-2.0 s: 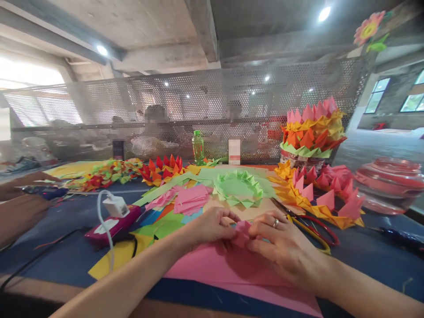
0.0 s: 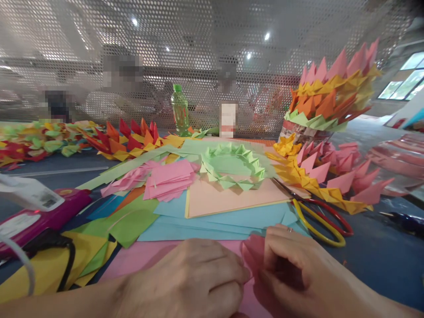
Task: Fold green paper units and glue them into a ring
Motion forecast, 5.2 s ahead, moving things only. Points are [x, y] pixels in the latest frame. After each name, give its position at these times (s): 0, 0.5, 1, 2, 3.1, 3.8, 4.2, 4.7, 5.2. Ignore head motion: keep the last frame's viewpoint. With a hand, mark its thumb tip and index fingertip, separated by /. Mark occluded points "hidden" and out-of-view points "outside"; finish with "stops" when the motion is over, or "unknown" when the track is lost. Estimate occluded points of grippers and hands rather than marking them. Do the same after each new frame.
small pink folded paper: [252, 256] [254, 256] [257, 260] [255, 257] [254, 265] [258, 271] [244, 249] [249, 265] [250, 259]
right hand: [270, 271]/[281, 281] [271, 269]/[279, 278] [272, 271]/[261, 247] [273, 266]/[280, 261] [268, 289]/[275, 284] [307, 293]/[273, 283] [262, 244]/[260, 254] [269, 304]/[285, 306] [264, 276]/[266, 291]

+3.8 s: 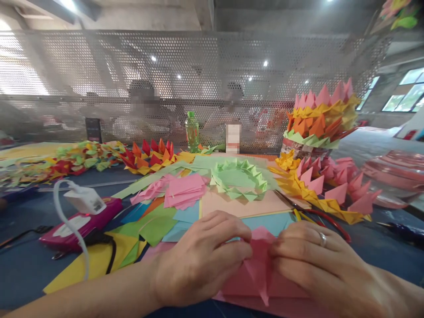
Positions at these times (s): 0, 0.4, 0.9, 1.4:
small pink folded paper: [261, 260] [250, 246] [255, 261] [256, 258]
left hand: [238, 252]/[251, 260] [249, 269]/[258, 271] [250, 275]/[251, 296] [251, 265]/[255, 284]
right hand: [297, 272]/[274, 271] [266, 244]/[264, 252] [272, 292]/[285, 293] [268, 272]/[270, 286]

